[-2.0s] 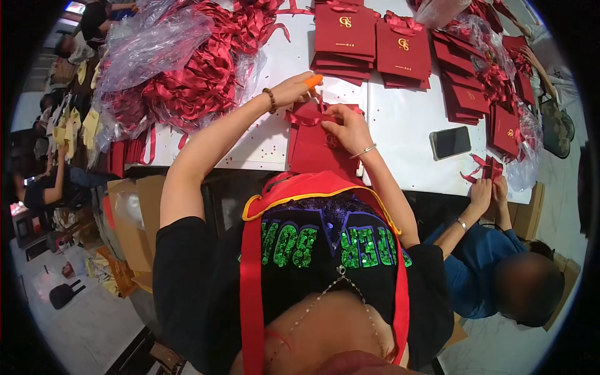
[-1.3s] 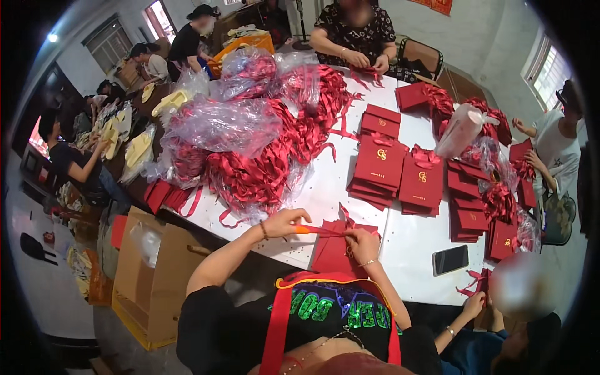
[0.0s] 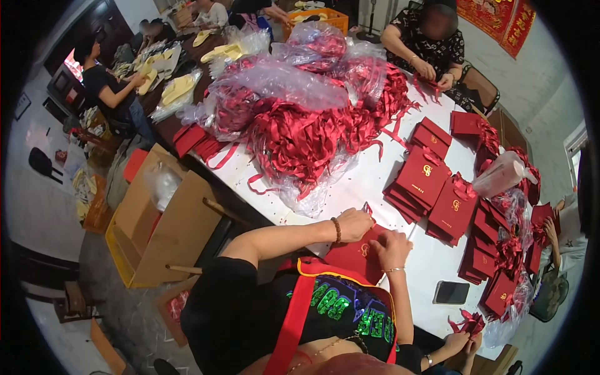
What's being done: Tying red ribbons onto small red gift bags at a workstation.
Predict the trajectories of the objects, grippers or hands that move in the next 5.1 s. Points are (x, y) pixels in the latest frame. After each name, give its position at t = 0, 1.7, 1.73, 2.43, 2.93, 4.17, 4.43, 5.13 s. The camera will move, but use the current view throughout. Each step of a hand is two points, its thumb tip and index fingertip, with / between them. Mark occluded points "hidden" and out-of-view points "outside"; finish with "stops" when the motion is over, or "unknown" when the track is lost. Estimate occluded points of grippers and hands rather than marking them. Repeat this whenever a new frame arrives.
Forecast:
red satin ribbon: (367, 212) (372, 220) (372, 220) (372, 219) (374, 217) (362, 231) (364, 239) (362, 237)
left hand: (365, 229)/(365, 228) (379, 246)/(379, 242) (379, 246)/(379, 243) (373, 245)/(375, 240) (374, 238)/(380, 233) (379, 235)/(373, 236) (378, 242)/(372, 239) (394, 204)/(388, 211)

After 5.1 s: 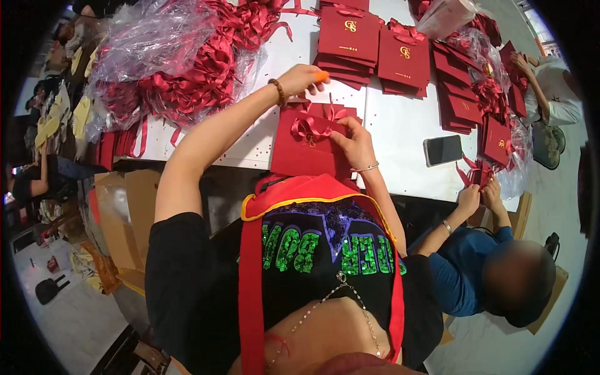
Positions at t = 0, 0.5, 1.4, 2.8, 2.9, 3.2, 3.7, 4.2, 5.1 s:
red gift bag with gold logo: (310, 142) (308, 142) (306, 146) (291, 139) (295, 136) (299, 148) (303, 142) (305, 134) (324, 89)
red satin ribbon: (307, 128) (305, 129) (304, 135) (296, 134) (301, 130) (297, 145) (304, 107) (317, 107) (352, 64)
left hand: (325, 77)/(322, 86) (308, 88)/(315, 83) (328, 77)/(323, 87) (302, 77)/(307, 78) (299, 78)/(305, 77) (306, 120)/(317, 117) (305, 83)/(306, 80) (290, 57)/(291, 56) (313, 105)/(316, 93)
right hand: (332, 134)/(337, 125) (329, 134)/(333, 126) (329, 140)/(333, 131) (318, 148)/(324, 135) (324, 144)/(328, 133) (323, 149)/(324, 135) (322, 145)/(325, 119) (328, 139)/(334, 117) (374, 96)/(374, 93)

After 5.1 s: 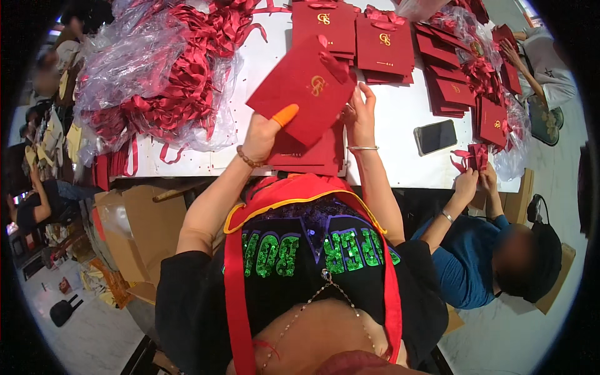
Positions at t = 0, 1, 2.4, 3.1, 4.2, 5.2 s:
red gift bag with gold logo: (302, 91) (357, 94) (371, 118) stops
red satin ribbon: (330, 60) (355, 82) (371, 91) stops
red satin ribbon: hidden hidden hidden (245, 118) (236, 140) (236, 139)
left hand: (291, 110)/(294, 96) (353, 116)/(374, 100) (208, 97)/(203, 87) (244, 107)/(237, 107) (290, 125)/(290, 120) (290, 123)/(291, 120)
right hand: (357, 91)/(358, 86) (293, 140)/(294, 114) (294, 134)/(306, 116) (298, 126)/(307, 110) (303, 127)/(303, 116) (303, 127)/(301, 114)

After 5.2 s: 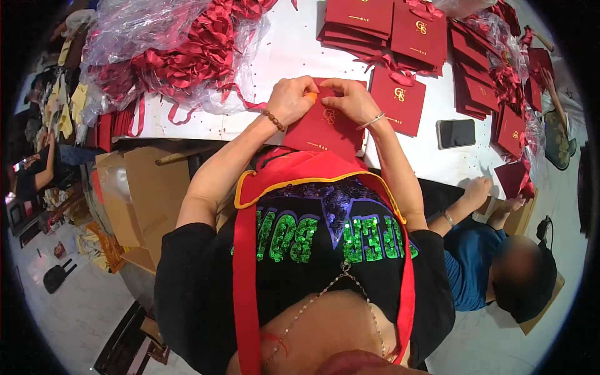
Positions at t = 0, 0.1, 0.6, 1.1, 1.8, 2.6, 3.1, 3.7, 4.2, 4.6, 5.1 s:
red satin ribbon: (253, 104) (253, 105) (252, 102) (249, 104) (279, 110) (297, 114) (290, 116) (277, 108) (313, 87) (309, 122) (311, 107)
left hand: (313, 94)/(314, 91) (313, 93)/(313, 90) (312, 92)/(313, 90) (317, 96)/(313, 90) (309, 95)/(304, 96) (302, 98)/(294, 66) (267, 138)/(277, 109) (241, 77)/(252, 66) (306, 90)/(311, 86) (328, 99)/(330, 83) (332, 107)/(332, 102)
right hand: (325, 101)/(324, 86) (325, 101)/(324, 86) (325, 101)/(321, 88) (324, 102)/(321, 89) (320, 104)/(322, 95) (324, 97)/(323, 84) (325, 96)/(324, 84) (318, 96)/(321, 86) (346, 110)/(353, 96) (342, 107)/(348, 98) (340, 109)/(347, 98)

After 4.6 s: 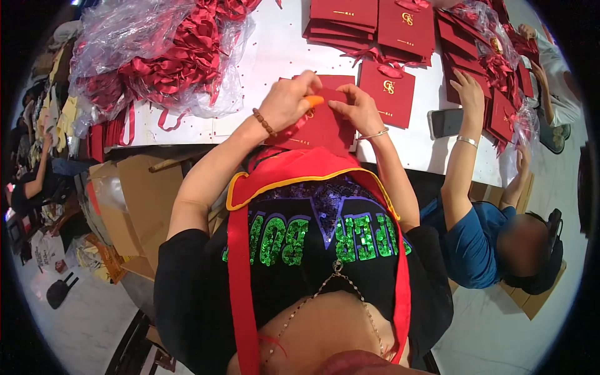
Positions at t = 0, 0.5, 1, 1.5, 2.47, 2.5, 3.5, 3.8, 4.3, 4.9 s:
red gift bag with gold logo: (312, 114) (313, 116) (313, 115) (312, 116) (313, 116) (313, 116) (301, 116) (299, 115) (301, 103) (329, 113)
red satin ribbon: (298, 120) (300, 104) (300, 105) (297, 101) (295, 122) (296, 122) (295, 124) (297, 121) (327, 54) (329, 72)
left hand: (316, 96)/(318, 79) (321, 103)/(321, 98) (319, 99)/(320, 90) (322, 102)/(325, 93) (320, 100)/(318, 90) (320, 98)/(317, 88) (321, 63)/(322, 69) (323, 57)/(322, 62) (279, 29)/(297, 28) (301, 70)/(302, 64)
right hand: (331, 103)/(337, 93) (329, 105)/(336, 93) (329, 104)/(335, 93) (333, 104)/(337, 97) (331, 105)/(333, 97) (330, 105)/(333, 97) (326, 103)/(328, 92) (317, 108)/(322, 89) (332, 101)/(344, 80) (361, 88)/(363, 80)

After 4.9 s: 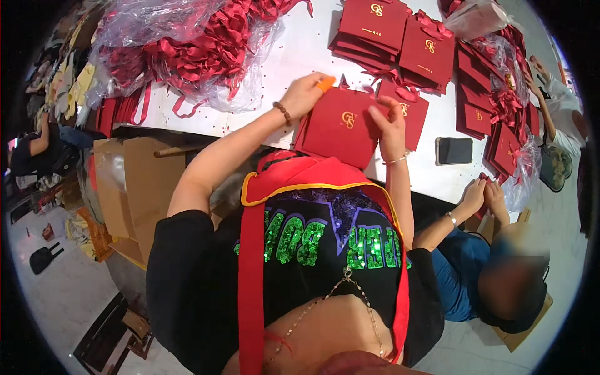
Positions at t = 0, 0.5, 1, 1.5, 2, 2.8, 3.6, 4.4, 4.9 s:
red satin ribbon: hidden hidden (281, 85) (282, 89) (288, 90) (291, 90) (288, 93) (316, 103) (292, 106)
left hand: (323, 80)/(324, 75) (256, 56)/(257, 52) (326, 107)/(327, 104) (332, 105)/(333, 100) (334, 103)/(336, 89) (335, 110)/(343, 98) (334, 106)/(334, 94) (338, 73)/(338, 76) (247, 122)/(260, 96)
right hand: (378, 106)/(380, 98) (360, 111)/(368, 103) (341, 113)/(349, 100) (341, 114)/(345, 100) (344, 112)/(343, 100) (344, 112)/(342, 100) (342, 113)/(344, 100) (341, 116)/(342, 102) (341, 109)/(344, 96)

